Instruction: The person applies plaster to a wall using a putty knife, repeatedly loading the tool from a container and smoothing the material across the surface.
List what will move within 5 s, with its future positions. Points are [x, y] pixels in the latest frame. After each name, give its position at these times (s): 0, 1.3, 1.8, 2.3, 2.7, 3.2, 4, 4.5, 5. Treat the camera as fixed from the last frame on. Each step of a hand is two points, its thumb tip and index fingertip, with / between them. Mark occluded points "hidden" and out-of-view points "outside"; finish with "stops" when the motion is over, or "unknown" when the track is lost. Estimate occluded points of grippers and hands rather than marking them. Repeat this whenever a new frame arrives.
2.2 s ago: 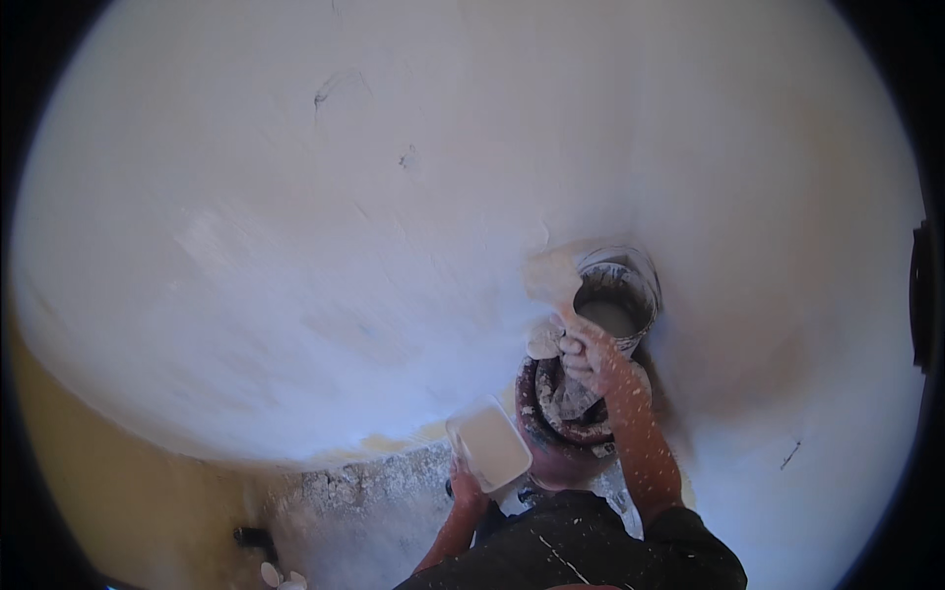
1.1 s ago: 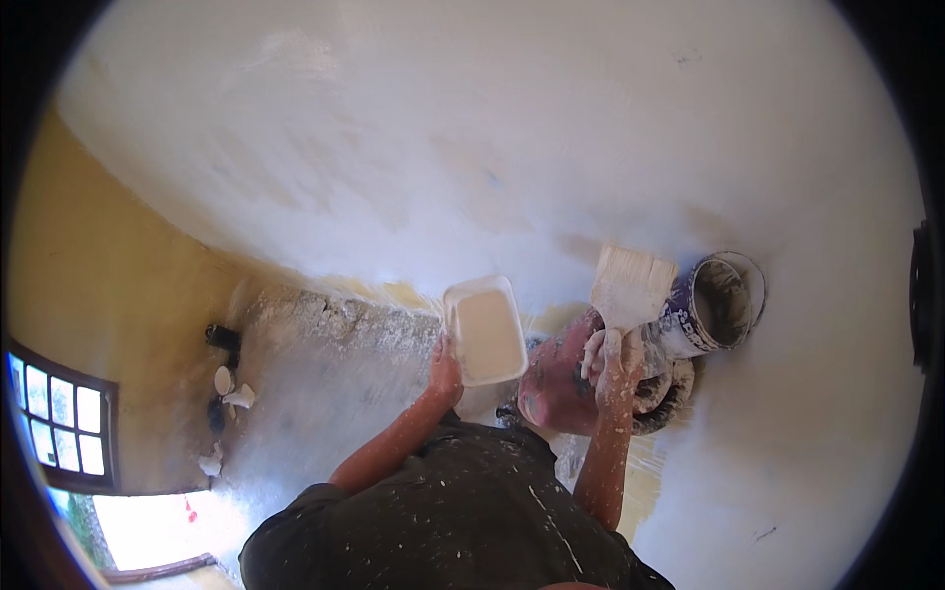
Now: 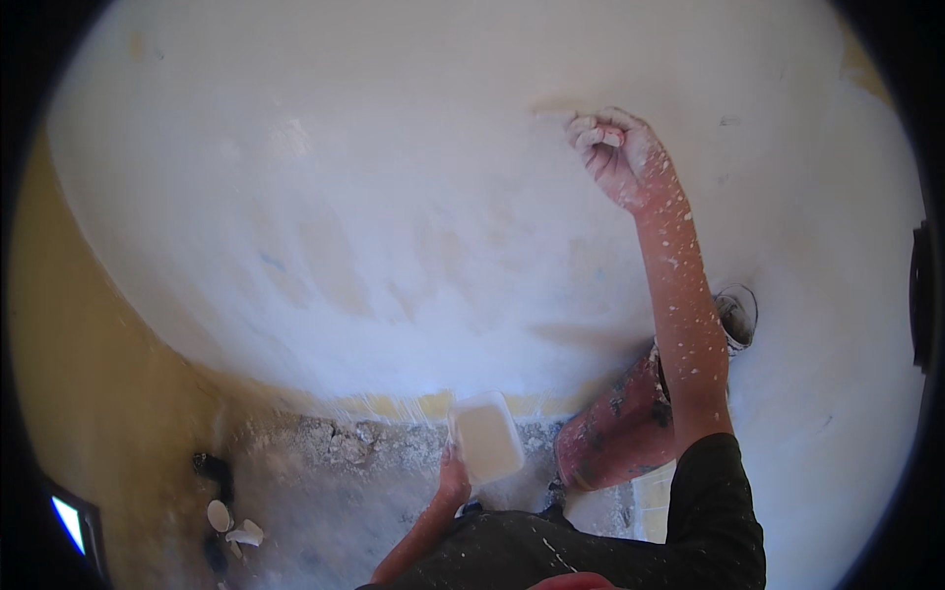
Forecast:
white rectangular plastic tub: [487, 440] [488, 448] [484, 450] [482, 451] [478, 450] [476, 452] [470, 451] [477, 442] [502, 410]
wide paint brush: [569, 115] [563, 169] [539, 221] [531, 250] [528, 227] [538, 296] [556, 268] [567, 421] [540, 402]
left hand: [454, 445]/[461, 436] [455, 450]/[458, 442] [450, 451]/[457, 444] [449, 452]/[453, 447] [446, 452]/[449, 443] [448, 455]/[455, 447] [437, 457]/[445, 449] [456, 470]/[452, 447] [476, 419]/[472, 415]
right hand: [596, 111]/[583, 114] [573, 214]/[555, 210] [554, 222]/[538, 223] [541, 288]/[526, 286] [543, 259]/[527, 258] [546, 320]/[534, 317] [556, 305]/[545, 301] [578, 448]/[565, 455] [580, 409]/[574, 401]

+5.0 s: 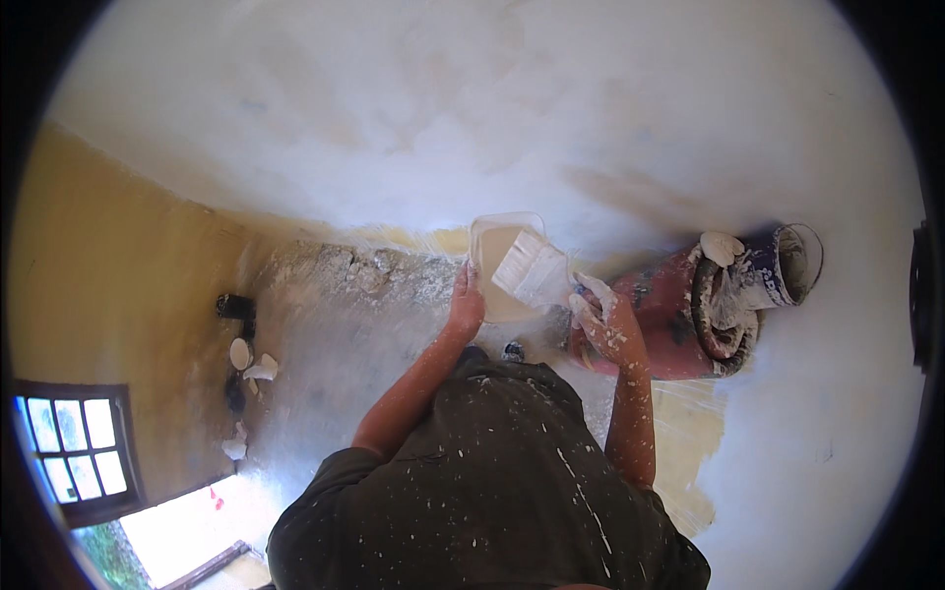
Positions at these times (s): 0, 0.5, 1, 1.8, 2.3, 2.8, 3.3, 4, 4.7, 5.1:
white rectangular plastic tub: [503, 267] [502, 279] [421, 267] [382, 274] [391, 257] [386, 258] [390, 239] [356, 250] [360, 265] [340, 265]
wide paint brush: [537, 274] [525, 288] [432, 265] [365, 255] [373, 233] [388, 192] [356, 62] [286, 66] [362, 126] [264, 88]
left hand: [470, 272]/[470, 265] [463, 277]/[466, 267] [388, 267]/[396, 257] [350, 274]/[363, 265] [356, 263]/[364, 254] [356, 266]/[367, 258] [364, 256]/[366, 237] [330, 267]/[338, 246] [338, 281]/[343, 263] [321, 274]/[328, 258]
right hand: [581, 299]/[579, 284] [550, 307]/[557, 293] [458, 298]/[473, 287] [374, 268]/[390, 261] [398, 249]/[410, 240] [412, 226]/[417, 205] [351, 112]/[371, 97] [303, 70]/[291, 75] [353, 168]/[358, 159] [275, 80]/[268, 98]

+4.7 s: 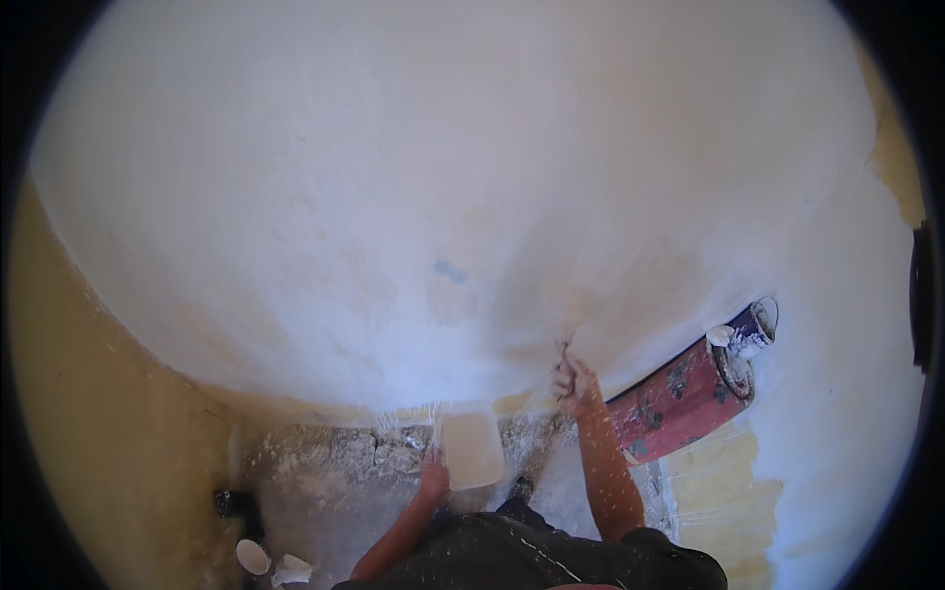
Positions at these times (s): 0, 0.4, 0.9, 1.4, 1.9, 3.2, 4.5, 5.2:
white rectangular plastic tub: [470, 447] [469, 451] [468, 452] [463, 459] [463, 456] [460, 461] [446, 459] [437, 450]
wide paint brush: [567, 316] [573, 273] [566, 263] [515, 376] [618, 189] [561, 270] [513, 372] [630, 222]
left hand: [446, 468]/[445, 449] [448, 464]/[445, 447] [435, 459]/[440, 448] [433, 463]/[439, 453] [433, 464]/[436, 453] [430, 462]/[435, 453] [422, 467]/[426, 455] [423, 470]/[421, 450]
right hand: [570, 355]/[559, 346] [608, 273]/[612, 292] [568, 311]/[553, 297] [525, 376]/[522, 383] [645, 279]/[619, 237] [560, 334]/[544, 322] [520, 393]/[511, 397] [629, 327]/[592, 295]

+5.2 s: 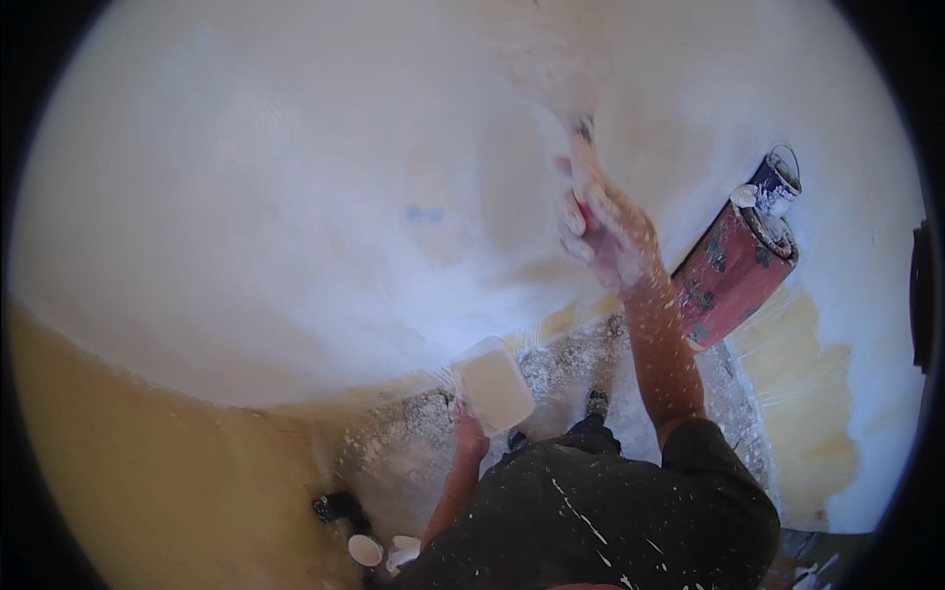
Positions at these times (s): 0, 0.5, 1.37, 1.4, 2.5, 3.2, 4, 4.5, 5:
white rectangular plastic tub: [492, 388] [486, 409] [481, 399] [481, 399] [490, 390] [488, 386] [484, 397] stops
wide paint brush: [561, 81] [575, 351] [564, 274] [564, 270] [553, 295] [559, 303] [525, 278] [513, 320] [498, 256]
left hand: [483, 412]/[476, 392] [470, 438]/[459, 420] [476, 417]/[458, 403] [474, 415]/[461, 403] [483, 411]/[474, 404] [466, 406]/[465, 396] [463, 418]/[464, 408] stops
right hand: [604, 192]/[559, 173] [578, 379]/[571, 384] [568, 284]/[568, 293] [571, 280]/[570, 289] [560, 307]/[561, 312] [562, 322]/[560, 327] [537, 304]/[533, 309] [512, 327]/[511, 330] [509, 301]/[499, 295]

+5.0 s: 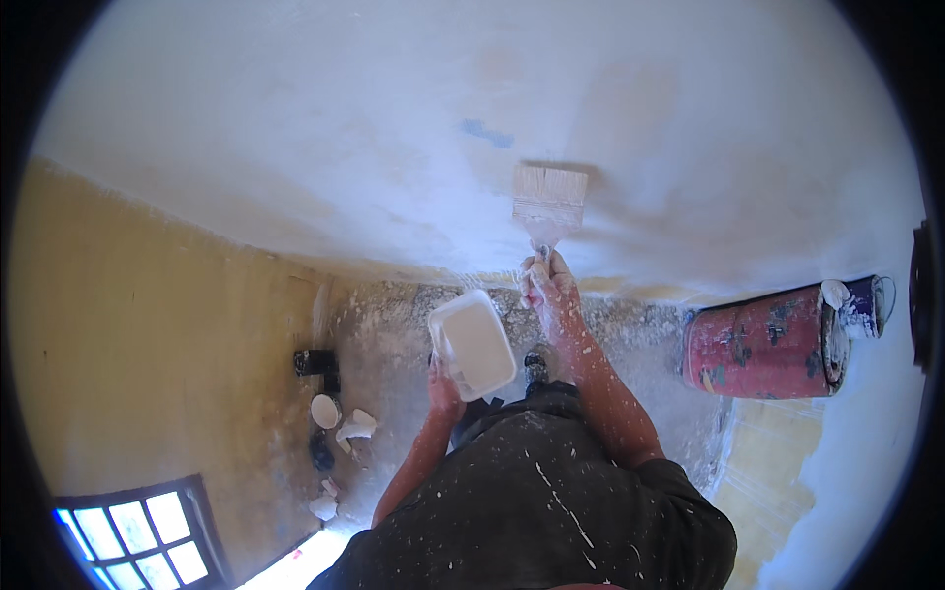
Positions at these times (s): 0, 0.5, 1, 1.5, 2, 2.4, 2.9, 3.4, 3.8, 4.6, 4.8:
white rectangular plastic tub: [472, 345] [473, 346] [470, 332] [437, 320] [426, 319] [437, 322] [418, 342] [414, 329] [421, 319] [401, 324] [406, 314]
wide paint brush: [548, 209] [529, 266] [534, 218] [521, 236] [484, 216] [492, 172] [518, 285] [532, 247] [435, 155] [445, 257] [357, 175]
left hand: [442, 358]/[448, 344] [441, 359]/[448, 346] [435, 341]/[440, 328] [411, 333]/[413, 315] [398, 343]/[401, 319] [408, 343]/[413, 322] [389, 355]/[392, 337] [390, 349]/[391, 327] [386, 322]/[397, 311] [372, 331]/[379, 319] [375, 320]/[386, 308]
right hand: [535, 267]/[530, 253] [523, 292]/[520, 289] [532, 245]/[523, 244] [524, 277]/[523, 266] [485, 241]/[482, 242] [480, 245]/[480, 231] [517, 297]/[512, 305] [541, 251]/[538, 255] [449, 240]/[453, 222] [456, 267]/[454, 275] [374, 207]/[372, 211]

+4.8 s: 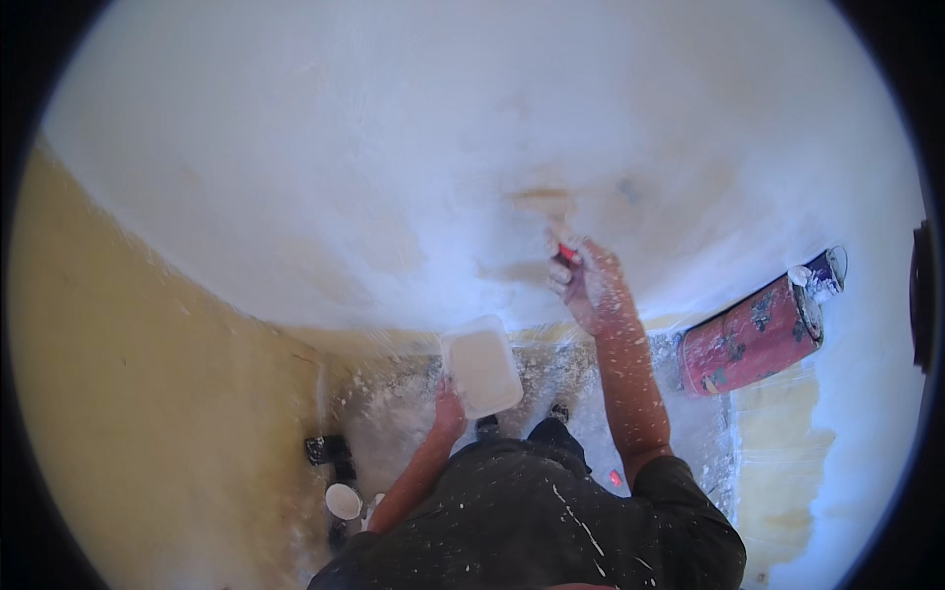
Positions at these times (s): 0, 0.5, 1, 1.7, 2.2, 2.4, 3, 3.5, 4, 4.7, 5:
white rectangular plastic tub: [481, 369] [483, 371] [474, 374] [480, 392] [460, 380] [429, 376] [369, 389] [369, 385] [361, 383] [379, 383] [372, 385]
wide paint brush: [548, 209] [564, 192] [537, 358] [564, 337] [549, 346] [512, 332] [388, 268] [362, 203] [420, 359] [435, 307] [403, 223]
left hand: [452, 380]/[455, 367] [456, 387]/[458, 369] [454, 386]/[448, 369] [449, 405]/[451, 395] [427, 394]/[430, 382] [398, 387]/[399, 375] [346, 404]/[342, 388] [349, 406]/[345, 388] [332, 389]/[341, 381] [346, 388]/[358, 381] [353, 399]/[351, 384]
right hand: [573, 237]/[560, 242] [570, 262]/[557, 246] [543, 369]/[539, 380] [558, 375]/[558, 362] [546, 373]/[542, 378] [513, 358]/[507, 364] [394, 283]/[393, 287] [369, 254]/[364, 257] [422, 370]/[417, 375] [442, 314]/[437, 318] [419, 255]/[413, 255]

